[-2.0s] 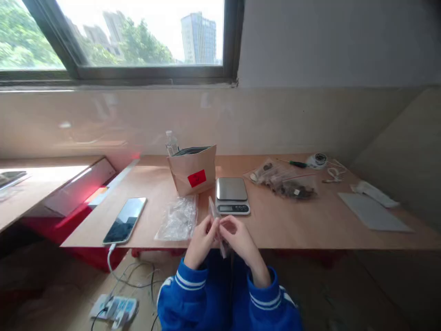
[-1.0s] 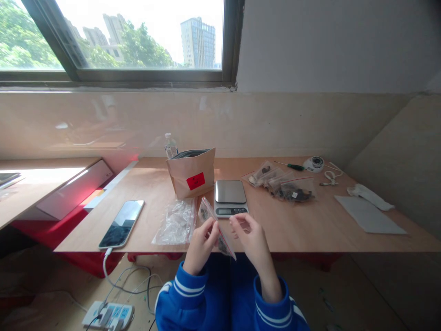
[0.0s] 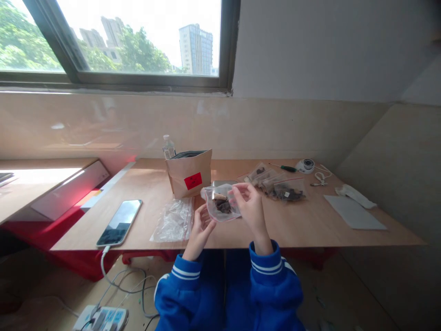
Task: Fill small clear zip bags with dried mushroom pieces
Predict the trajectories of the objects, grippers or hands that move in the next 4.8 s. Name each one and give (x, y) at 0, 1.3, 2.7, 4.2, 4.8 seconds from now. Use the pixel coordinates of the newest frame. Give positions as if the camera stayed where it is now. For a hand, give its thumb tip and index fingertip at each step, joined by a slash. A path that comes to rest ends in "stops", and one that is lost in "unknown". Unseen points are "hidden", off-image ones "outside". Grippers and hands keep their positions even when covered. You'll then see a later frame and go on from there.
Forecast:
clear zip bag: (221, 202) (192, 200) (187, 200) (189, 197) (191, 194)
handful of dried mushroom pieces: (222, 205) hidden hidden (197, 192) (195, 179)
left hand: (216, 219)/(210, 204) (201, 207)/(199, 197) (200, 206)/(198, 197) (199, 205)/(196, 196) (197, 203)/(197, 196)
right hand: (233, 187)/(233, 189) (201, 201)/(194, 200) (187, 207)/(186, 201) (194, 196)/(189, 194) (193, 180)/(189, 174)

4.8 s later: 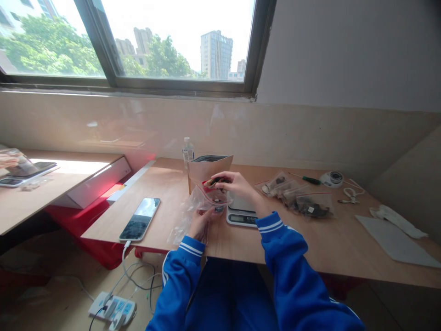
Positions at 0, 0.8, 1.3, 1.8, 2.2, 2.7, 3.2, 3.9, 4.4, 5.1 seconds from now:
handful of dried mushroom pieces: (216, 184) (210, 159) (214, 159) (215, 158) (214, 158) hidden hidden hidden hidden hidden
right hand: (215, 185)/(211, 178) (209, 159)/(204, 157) (210, 159)/(205, 159) (213, 158)/(211, 158) (208, 156)/(209, 154) (201, 138)/(202, 143) (220, 193)/(211, 196) (213, 209)/(207, 204) (219, 202)/(211, 199) (224, 196)/(216, 195)

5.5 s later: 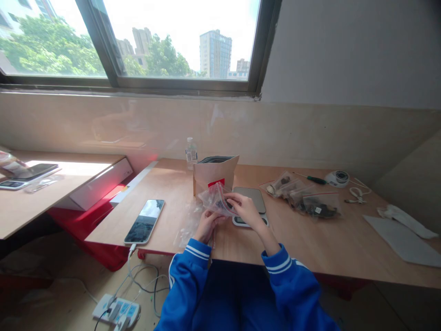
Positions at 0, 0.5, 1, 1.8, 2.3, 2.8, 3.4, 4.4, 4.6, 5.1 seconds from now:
clear zip bag: (214, 200) (216, 199) (215, 200) (214, 200) (212, 200) (217, 200) (215, 200) (220, 232) (222, 232) (201, 227)
dark dried mushroom piece: (228, 203) (233, 201) (229, 151) hidden hidden hidden hidden hidden hidden hidden
thin dried mushroom piece: hidden hidden (225, 205) (224, 205) (226, 204) (230, 162) hidden hidden hidden hidden
left hand: (221, 211)/(221, 207) (219, 208)/(221, 207) (218, 208)/(219, 207) (218, 208)/(218, 207) (221, 210)/(218, 205) (221, 210)/(219, 207) (221, 209)/(220, 206) (216, 210)/(215, 212) (212, 208)/(212, 210) (206, 215)/(203, 201)
right hand: (229, 199)/(223, 198) (227, 201)/(225, 204) (231, 146)/(229, 147) (235, 176)/(227, 173) (223, 206)/(214, 204) (228, 162)/(222, 156) (225, 159)/(223, 152) (233, 218)/(231, 221) (241, 221)/(239, 221) (305, 210)/(319, 202)

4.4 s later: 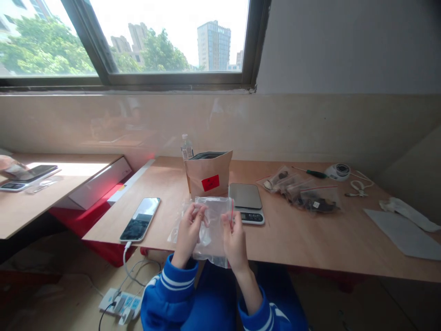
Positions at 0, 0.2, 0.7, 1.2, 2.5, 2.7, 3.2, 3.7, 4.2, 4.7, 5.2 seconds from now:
clear zip bag: (212, 230) (215, 229) (191, 226) stops
clear zip bag: (320, 200) (320, 200) (318, 198) (338, 207) (235, 213) (232, 219) (234, 222) (256, 244) (241, 225) (228, 220) (224, 217)
left hand: (207, 208)/(207, 210) (204, 206)/(205, 207) (199, 213)/(197, 199) (216, 214)/(217, 203) (242, 211)/(242, 219) (239, 216)/(241, 223) (243, 222)/(244, 229) unknown
right hand: (225, 216)/(224, 218) (234, 218)/(233, 218) (303, 205)/(317, 197) (351, 213)/(353, 210) (246, 217)/(241, 223) (245, 223)/(237, 224) (253, 216)/(249, 220) (277, 223)/(269, 220) (261, 227)/(253, 219) (224, 217)/(223, 206) (226, 220)/(219, 217)

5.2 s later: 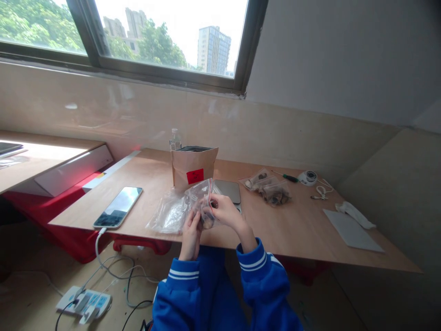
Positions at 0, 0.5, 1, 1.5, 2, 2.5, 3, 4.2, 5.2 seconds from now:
clear zip bag: (203, 203) (205, 197) (199, 200) (199, 198) (196, 200) (193, 201) (189, 206) stops
handful of dried mushroom pieces: hidden hidden (212, 199) (212, 187) (209, 185) (206, 188) (202, 195) (192, 155) hidden
brown dried mushroom piece: hidden hidden hidden hidden hidden hidden hidden (220, 223) (210, 154)
left hand: (201, 211)/(199, 202) (207, 208)/(207, 201) (201, 210)/(197, 201) (198, 209)/(195, 200) (196, 207)/(197, 200) (194, 209)/(193, 201) (193, 211)/(192, 204) (189, 210)/(187, 204) (189, 210)/(187, 205)
right hand: (205, 208)/(199, 205) (211, 193)/(207, 194) (203, 205)/(203, 201) (207, 191)/(210, 185) (205, 188)/(211, 181) (199, 192)/(199, 184) (203, 194)/(202, 186) (187, 154)/(187, 154) (207, 160)/(203, 154)

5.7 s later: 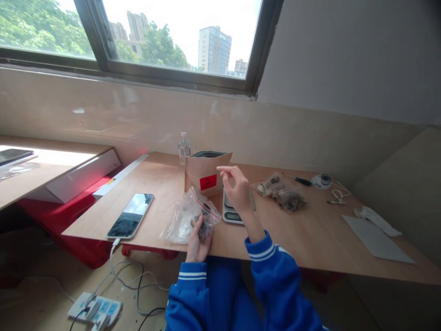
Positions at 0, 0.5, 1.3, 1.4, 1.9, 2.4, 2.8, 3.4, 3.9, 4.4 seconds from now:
clear zip bag: (201, 215) (199, 214) (205, 214) (205, 213) (205, 214) (223, 217) (223, 224) (221, 216) (225, 214) (231, 219)
dark and tan dried mushroom piece: hidden (213, 215) (227, 172) (222, 150) hidden hidden hidden hidden hidden hidden
left hand: (203, 218)/(202, 214) (208, 220)/(204, 209) (206, 217)/(205, 210) (205, 218)/(205, 210) (206, 218)/(206, 211) (215, 216)/(220, 215) (206, 217)/(206, 223) (211, 223)/(209, 216) (215, 221)/(214, 211) (219, 223)/(220, 215)
right hand: (223, 175)/(213, 171) (210, 220)/(209, 213) (225, 175)/(229, 172) (223, 156)/(226, 152) (220, 169)/(213, 167) (226, 217)/(225, 213) (216, 230)/(214, 217) (218, 224)/(217, 214) (221, 219)/(221, 214) (219, 222)/(220, 212)

